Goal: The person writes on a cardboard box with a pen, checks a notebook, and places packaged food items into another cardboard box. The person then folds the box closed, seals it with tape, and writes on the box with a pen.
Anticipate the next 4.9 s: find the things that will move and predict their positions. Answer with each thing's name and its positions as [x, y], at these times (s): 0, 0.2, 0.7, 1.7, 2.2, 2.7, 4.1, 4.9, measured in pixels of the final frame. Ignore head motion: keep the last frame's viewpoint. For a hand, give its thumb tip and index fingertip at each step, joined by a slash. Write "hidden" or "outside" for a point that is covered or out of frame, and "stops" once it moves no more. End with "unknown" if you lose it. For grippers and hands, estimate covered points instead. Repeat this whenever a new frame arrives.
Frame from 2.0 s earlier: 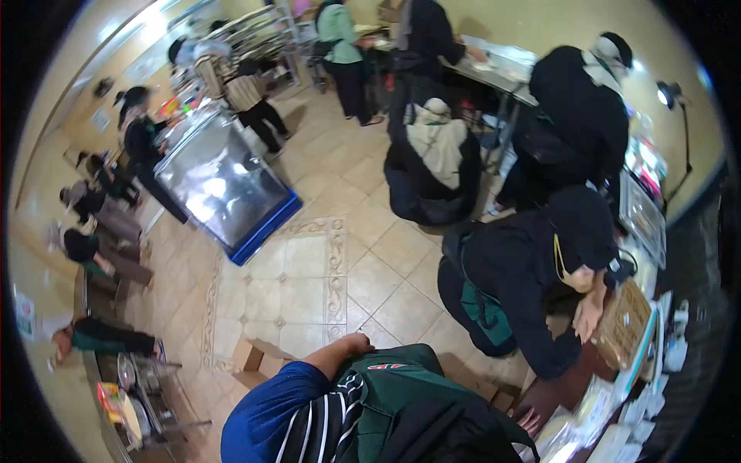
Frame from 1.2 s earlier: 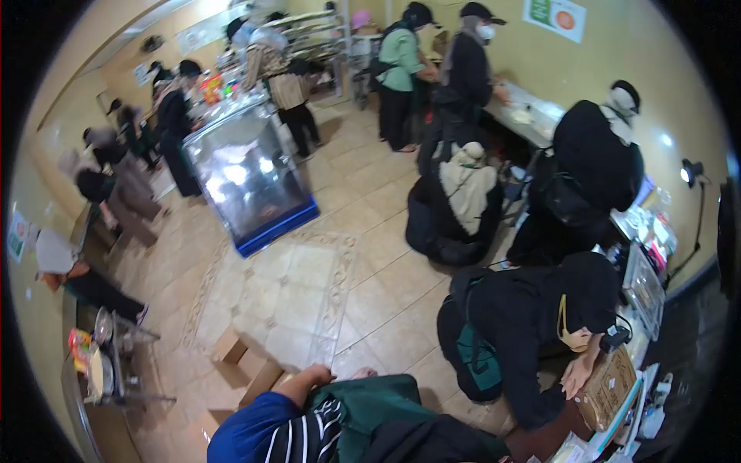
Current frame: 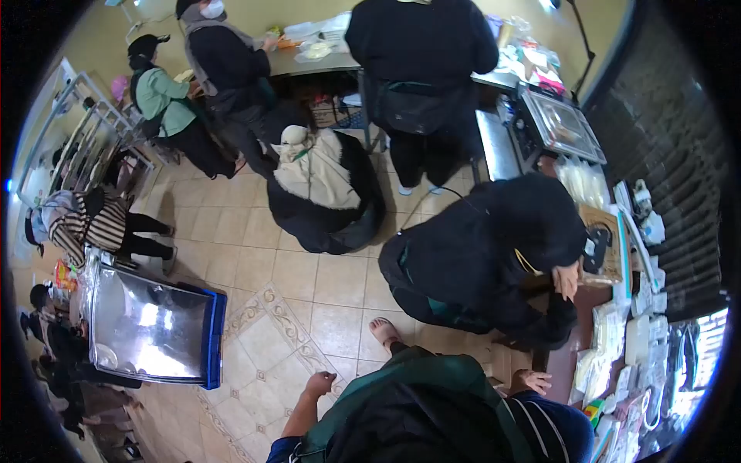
open empty cardboard box: hidden hidden hidden [500, 417] [500, 417] [500, 417] [492, 431] [465, 372]
left hand: [337, 376]/[332, 380] [320, 356]/[318, 362] [345, 434]/[355, 439] [336, 379]/[345, 367] [352, 372]/[355, 355] [396, 353]/[385, 341] [450, 405]/[439, 401] [440, 351]/[425, 346]
right hand: [535, 375]/[550, 373] [496, 323]/[504, 323] [317, 289]/[324, 286] [222, 385]/[217, 379] [280, 434]/[274, 426] [364, 450]/[355, 449] [491, 450]/[489, 445] [484, 415]/[487, 403]

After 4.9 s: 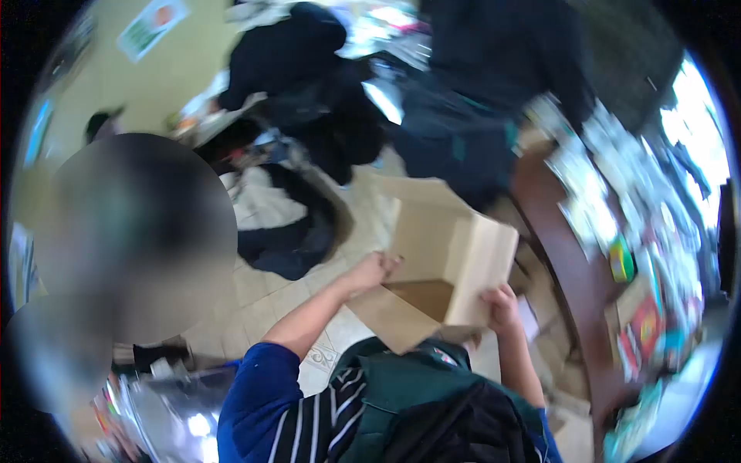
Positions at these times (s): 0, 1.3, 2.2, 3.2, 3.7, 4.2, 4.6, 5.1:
open empty cardboard box: [433, 264] [313, 248] [570, 236] [663, 179] [681, 209] stops
red plaid notebook: [644, 329] [644, 329] [644, 329] [647, 333] [645, 308] [634, 318] [634, 320] [630, 328]
ballpoint pen: hidden hidden hidden hidden [622, 322] [622, 322] [627, 322] [645, 373]
left hand: [401, 259]/[392, 268] [352, 296]/[344, 289] [516, 226]/[518, 212] [650, 177]/[640, 163] [648, 263]/[638, 260] [620, 292]/[620, 283] [621, 296]/[621, 288] [622, 304]/[623, 296]
right hand: [483, 295]/[479, 282] [368, 239]/[366, 226] [629, 307]/[630, 310] [625, 344]/[621, 349] [622, 329]/[625, 329] [638, 365]/[644, 368] [633, 326]/[635, 328] [648, 362]/[650, 368]

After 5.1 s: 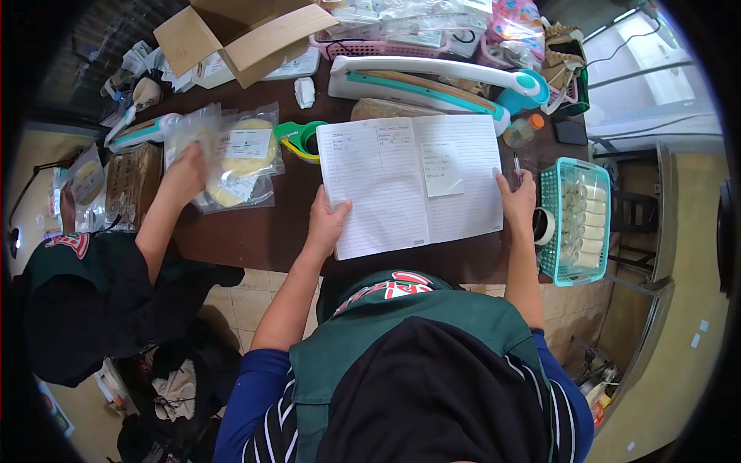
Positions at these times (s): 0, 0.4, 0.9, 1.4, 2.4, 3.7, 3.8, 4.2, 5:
ballpoint pen: [518, 176] [475, 161] [473, 133] [450, 179] [469, 203] [513, 229] [510, 229] [506, 229] [476, 175]
small white paper note: [442, 169] [456, 164] [451, 137] [437, 124] [437, 124] [437, 124] [438, 124] [443, 134] [443, 134]
left hand: [350, 202]/[344, 186] [366, 202]/[357, 187] [370, 217]/[332, 185] [368, 230]/[336, 194] unknown
right hand: [500, 175]/[516, 173] [463, 179]/[489, 163] [459, 143]/[473, 127] [430, 158]/[417, 163] [455, 179]/[458, 164] [508, 206]/[514, 203] [506, 205]/[512, 202] [499, 202]/[503, 199] [456, 146]/[436, 147]

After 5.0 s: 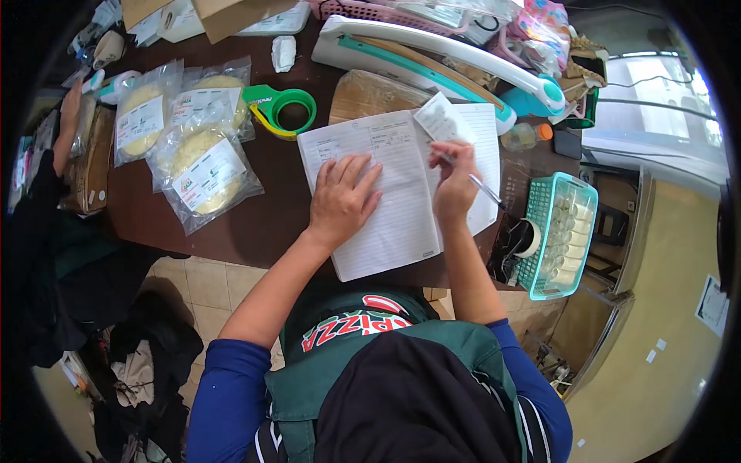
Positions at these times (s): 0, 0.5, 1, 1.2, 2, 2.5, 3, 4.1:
ballpoint pen: [475, 181] [418, 185] [420, 181] [418, 184] stops
right hand: [465, 148]/[438, 144] [388, 157]/[398, 164] [390, 155]/[398, 162] [387, 156]/[397, 166] stops

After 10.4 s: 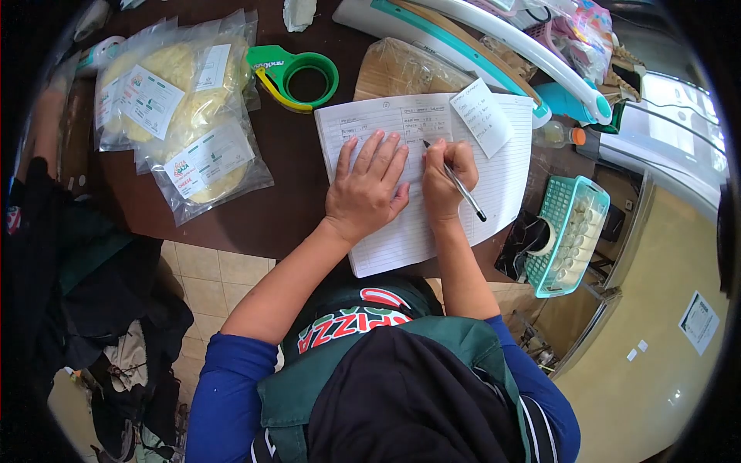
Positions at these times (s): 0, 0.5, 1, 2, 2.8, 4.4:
right hand: [436, 141]/[441, 162] [437, 144]/[443, 163] [419, 145]/[430, 162] [438, 144]/[443, 164] [435, 140]/[442, 155] [426, 150]/[435, 171]

